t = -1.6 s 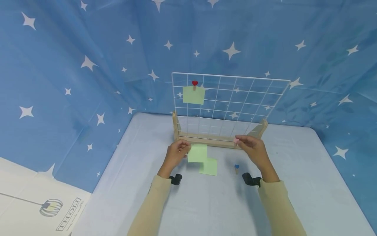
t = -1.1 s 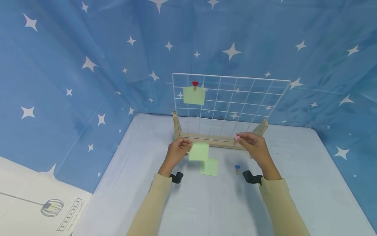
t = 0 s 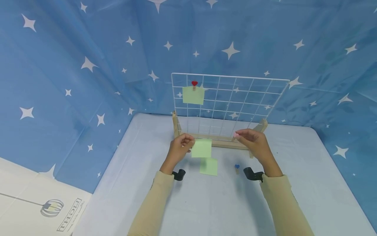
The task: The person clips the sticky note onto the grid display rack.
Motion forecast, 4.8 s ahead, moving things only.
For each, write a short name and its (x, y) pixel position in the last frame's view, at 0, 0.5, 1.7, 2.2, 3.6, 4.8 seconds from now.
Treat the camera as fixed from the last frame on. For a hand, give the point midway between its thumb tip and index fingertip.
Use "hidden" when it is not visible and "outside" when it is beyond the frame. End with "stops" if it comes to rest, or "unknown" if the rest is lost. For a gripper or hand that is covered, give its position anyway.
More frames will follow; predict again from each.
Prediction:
light green sticky note: (201, 148) (203, 145) (206, 136) (207, 135) (210, 130) (211, 131)
pink heart clothespin: (235, 137) (235, 136) (237, 131) (238, 129) (240, 121) (239, 121)
left hand: (197, 141) (199, 137) (202, 128) (203, 126) (206, 121) (207, 122)
right hand: (239, 135) (239, 134) (241, 128) (242, 126) (245, 118) (242, 119)

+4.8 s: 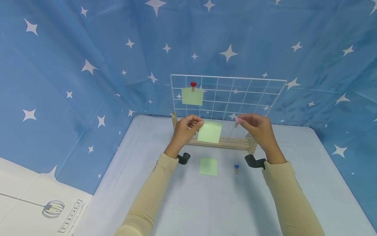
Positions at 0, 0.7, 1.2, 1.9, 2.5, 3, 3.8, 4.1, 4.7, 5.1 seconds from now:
light green sticky note: (210, 132) (208, 131) (208, 131) (209, 132) (210, 132) (210, 130) (210, 130) (211, 127) (212, 122) (212, 120)
pink heart clothespin: (237, 122) (236, 120) (237, 121) (238, 123) (237, 122) (236, 122) (235, 122) (235, 119) (236, 113) (236, 112)
left hand: (206, 123) (204, 121) (204, 122) (205, 123) (206, 122) (206, 120) (207, 120) (207, 117) (209, 111) (208, 108)
right hand: (241, 120) (240, 119) (242, 120) (242, 120) (241, 120) (241, 119) (239, 119) (240, 116) (241, 110) (241, 108)

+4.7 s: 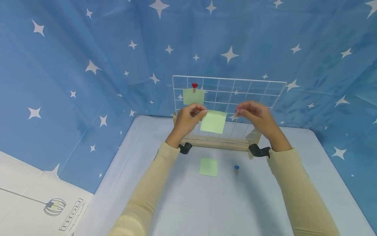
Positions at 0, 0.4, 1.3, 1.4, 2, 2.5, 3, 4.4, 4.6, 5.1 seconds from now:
light green sticky note: (213, 122) (213, 120) (214, 116) (214, 116) (215, 111) (218, 108) (219, 105) (221, 99) stops
pink heart clothespin: (236, 114) (236, 112) (236, 106) (236, 106) (234, 103) (233, 102) (233, 99) (226, 91) stops
left hand: (210, 111) (209, 109) (210, 105) (210, 105) (211, 101) (214, 98) (215, 95) (217, 91) (216, 91) (213, 101)
right hand: (241, 111) (241, 109) (239, 104) (239, 104) (237, 102) (237, 100) (238, 95) (229, 86) (231, 84) (236, 90)

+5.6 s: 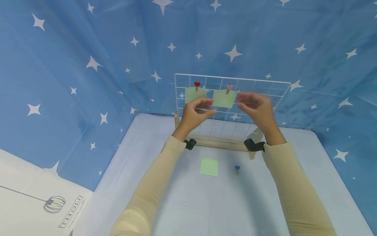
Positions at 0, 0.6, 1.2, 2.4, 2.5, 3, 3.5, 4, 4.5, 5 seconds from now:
left hand: (217, 107) (217, 113) (217, 120) (217, 133) (217, 134) (216, 140) (213, 145) (212, 148) (211, 151) (211, 155)
right hand: (241, 99) (240, 111) (243, 122) (246, 135) (246, 136) (244, 140) (245, 145) (244, 149) (244, 153) (243, 155)

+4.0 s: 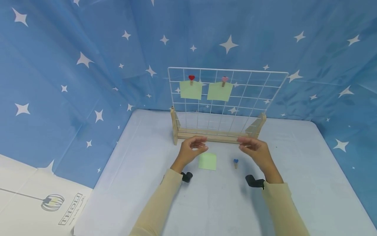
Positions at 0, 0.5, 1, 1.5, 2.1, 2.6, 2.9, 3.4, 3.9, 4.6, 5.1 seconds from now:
light green sticky note: (207, 161) (207, 161) (207, 161) (207, 161) (207, 161) (207, 161) (208, 161) (210, 163) (210, 163) (213, 160) (216, 149)
blue heart clothespin: (236, 163) (236, 163) (236, 163) (236, 163) (236, 163) (236, 162) (236, 162) (237, 161) (240, 157) (246, 151) (249, 144)
left hand: (210, 144) (209, 146) (209, 150) (207, 151) (206, 153) (204, 154) (204, 156) (205, 158) (205, 157) (209, 151) (211, 142)
right hand: (242, 144) (242, 147) (240, 149) (241, 152) (242, 159) (241, 161) (241, 163) (241, 161) (244, 156) (249, 149) (252, 142)

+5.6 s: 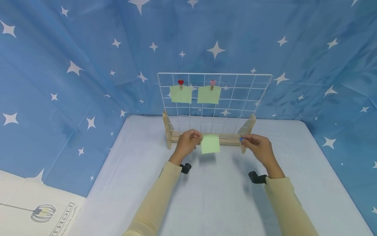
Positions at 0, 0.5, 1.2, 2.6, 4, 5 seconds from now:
light green sticky note: (210, 144) (213, 140) (217, 136) (224, 128) (226, 120) (230, 113)
blue heart clothespin: (241, 141) (242, 139) (242, 132) (247, 126) (249, 116) (248, 107)
left hand: (205, 137) (207, 133) (211, 128) (219, 119) (221, 111) (226, 103)
right hand: (245, 139) (247, 137) (248, 131) (252, 124) (254, 113) (255, 105)

